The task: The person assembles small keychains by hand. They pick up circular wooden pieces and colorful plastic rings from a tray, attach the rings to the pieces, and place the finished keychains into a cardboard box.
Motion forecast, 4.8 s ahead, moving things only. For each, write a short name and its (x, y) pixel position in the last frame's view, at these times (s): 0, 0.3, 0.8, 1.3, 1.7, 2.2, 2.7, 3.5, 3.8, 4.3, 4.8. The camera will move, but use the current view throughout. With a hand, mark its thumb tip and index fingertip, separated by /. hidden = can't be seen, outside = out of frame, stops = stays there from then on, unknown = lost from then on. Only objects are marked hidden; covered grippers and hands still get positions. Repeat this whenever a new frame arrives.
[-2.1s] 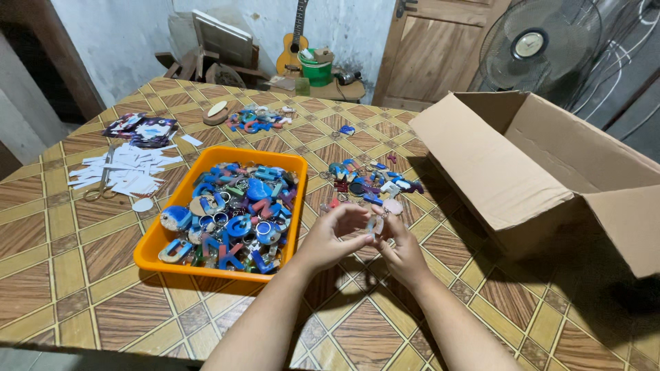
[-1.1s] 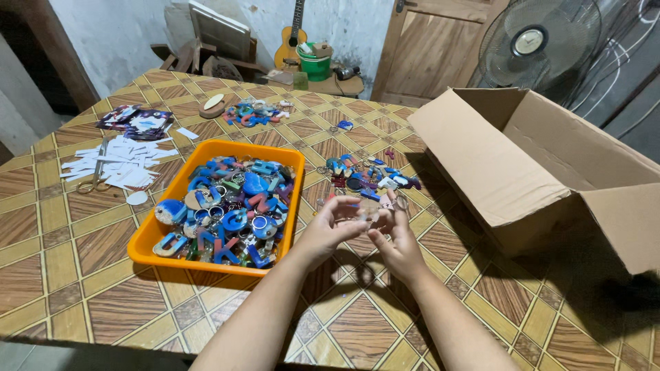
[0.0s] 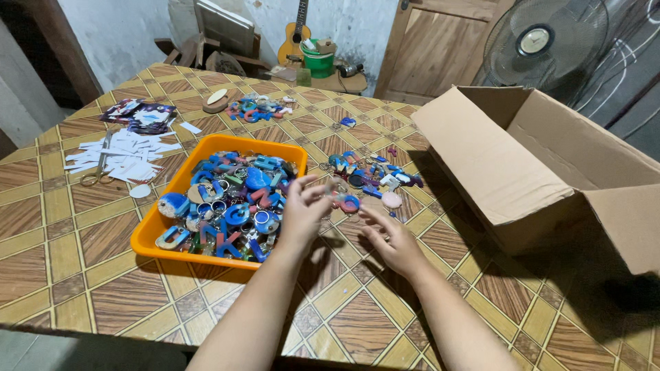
grey-beige letter C keychain: (333, 189) (299, 190) (239, 194) stops
red and blue letter O keychain: (350, 204) (350, 204) (350, 204) (377, 254) (364, 246) (362, 220) (365, 216) (361, 220) (365, 219) (375, 218) (375, 217)
left hand: (336, 199)/(318, 176) (274, 176)/(233, 171) (311, 189)/(291, 168) (369, 217)/(379, 223) (360, 212)/(374, 222) (348, 205)/(351, 191) (356, 212)/(348, 196) (348, 208)/(354, 200) (353, 227)/(352, 215) (375, 234)/(363, 212) (374, 231)/(364, 208)
right hand: (363, 232)/(359, 209) (355, 240)/(350, 222) (366, 244)/(369, 242) (395, 212)/(392, 215) (395, 206)/(391, 207) (360, 236)/(362, 219) (366, 229)/(371, 203) (363, 236)/(365, 208) (361, 234)/(370, 206) (369, 230)/(378, 209) (368, 233)/(380, 203)

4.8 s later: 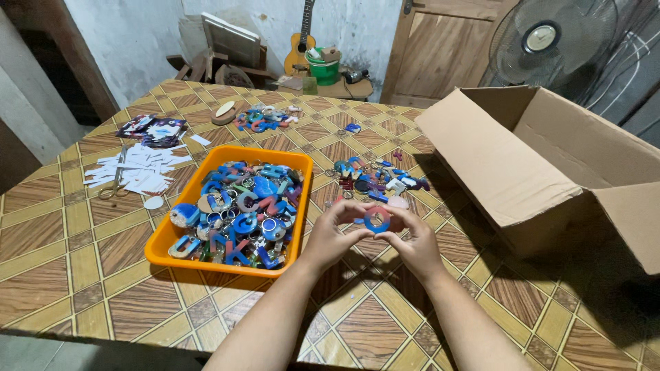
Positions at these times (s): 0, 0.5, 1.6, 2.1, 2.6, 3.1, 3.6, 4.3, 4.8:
red and blue letter O keychain: (377, 220) (376, 217) (377, 217) (370, 225) (368, 218) (366, 215) (352, 232) (282, 228) (229, 224)
left hand: (377, 234)/(367, 211) (379, 233)/(364, 201) (377, 230)/(367, 209) (362, 227)/(376, 215) (347, 201)/(372, 211) (359, 214)/(357, 201) (353, 215)/(361, 205) (230, 182)/(214, 157) (297, 191)/(268, 154)
right hand: (373, 236)/(384, 206) (381, 227)/(379, 201) (390, 220)/(382, 200) (374, 233)/(371, 212) (372, 233)/(375, 207) (382, 220)/(380, 231) (377, 228)/(374, 231) (366, 235)/(364, 219) (364, 237)/(361, 212)

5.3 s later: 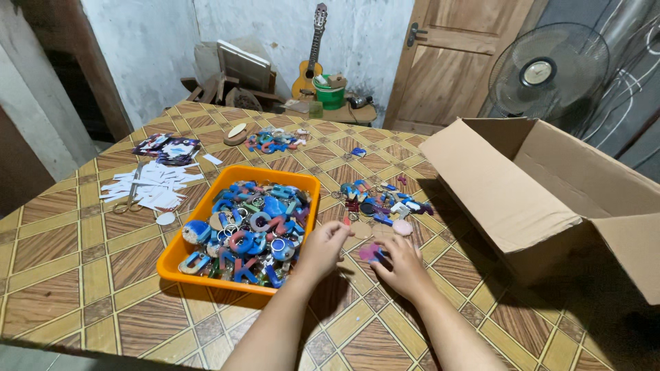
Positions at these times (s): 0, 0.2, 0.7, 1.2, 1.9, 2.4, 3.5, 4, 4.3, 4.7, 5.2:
magenta and blue resin disc: (370, 254) (371, 253) (372, 258) (377, 248) (371, 242) (375, 242) (381, 246) (376, 246) (376, 246) (392, 235) (387, 253)
left hand: (348, 227)/(352, 233) (363, 245)/(364, 242) (359, 241)/(358, 242) (371, 245)/(367, 237) (362, 231)/(364, 231) (363, 231)/(367, 230) (368, 236)/(377, 229) (363, 231)/(376, 228) (363, 229)/(377, 226) (369, 236)/(383, 228) (376, 243)/(376, 234)
right hand: (372, 265)/(373, 242) (373, 264)/(373, 249) (365, 265)/(375, 259) (388, 244)/(375, 248) (381, 255)/(378, 228) (372, 260)/(380, 229) (376, 267)/(394, 239) (379, 265)/(389, 242) (380, 265)/(391, 241) (400, 249)/(402, 237) (397, 248)/(390, 260)

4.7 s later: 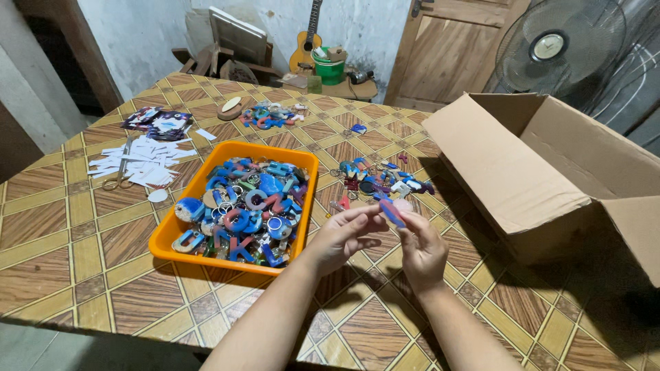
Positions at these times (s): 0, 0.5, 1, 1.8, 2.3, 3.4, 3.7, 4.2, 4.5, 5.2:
magenta and blue resin disc: (392, 214) (386, 233) (381, 238) (382, 240) (383, 245) (390, 241) (389, 240) (389, 228) (384, 227) (371, 226)
left hand: (369, 216)/(383, 207) (376, 222)/(376, 213) (378, 229)/(378, 225) (376, 229)/(375, 229) (376, 229)/(377, 229) (382, 225)/(380, 221) (382, 224)/(380, 219) (378, 218)/(374, 214) (374, 217)/(370, 214) (363, 218)/(355, 198)
right hand: (401, 229)/(403, 216) (397, 227)/(390, 239) (385, 234)/(382, 247) (381, 237)/(384, 247) (388, 236)/(384, 250) (395, 225)/(397, 240) (394, 224)/(396, 239) (406, 216)/(398, 224) (398, 218)/(392, 224) (366, 243)/(373, 223)

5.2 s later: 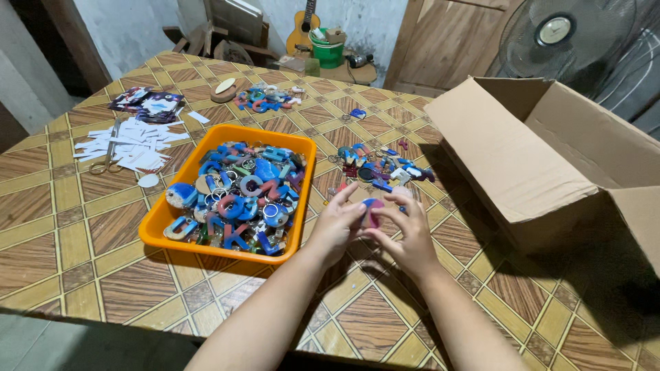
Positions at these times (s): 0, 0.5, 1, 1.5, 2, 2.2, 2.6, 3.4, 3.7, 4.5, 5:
magenta and blue resin disc: (371, 214) (359, 215) (364, 217) (366, 228) (385, 220) (381, 221) (372, 218) (388, 204) (395, 201) (488, 171) (592, 147)
left hand: (363, 206)/(355, 185) (354, 201)/(348, 181) (359, 198)/(370, 184) (365, 197)/(377, 191) (371, 236)/(378, 191) (371, 239)/(383, 199) (364, 200)/(381, 194) (351, 188)/(369, 189) (351, 192)/(365, 190) (365, 200)/(372, 195) (379, 214)/(381, 207)
right hand: (365, 232)/(373, 211) (374, 230)/(368, 219) (369, 234)/(376, 207) (365, 243)/(372, 211) (381, 241)/(400, 203) (377, 242)/(394, 205) (370, 235)/(383, 202) (376, 225)/(399, 192) (382, 217)/(407, 183) (462, 178)/(504, 162) (585, 164)/(601, 125)

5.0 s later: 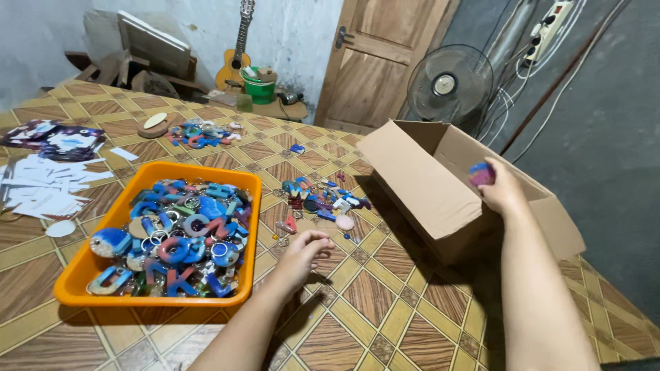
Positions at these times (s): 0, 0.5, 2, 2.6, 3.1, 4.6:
round brown wooden disc: (327, 228) (327, 228) hidden hidden (316, 245) (314, 226)
left hand: (329, 241)/(329, 234) (302, 225)/(295, 221) (303, 226)/(297, 227) (287, 230)/(279, 215) (287, 231)/(283, 215) (303, 228)/(292, 210)
right hand: (479, 188)/(485, 158) (486, 192)/(471, 172) (323, 236)/(314, 232) (301, 263)/(302, 237) (313, 255)/(312, 231) (319, 247)/(325, 215)

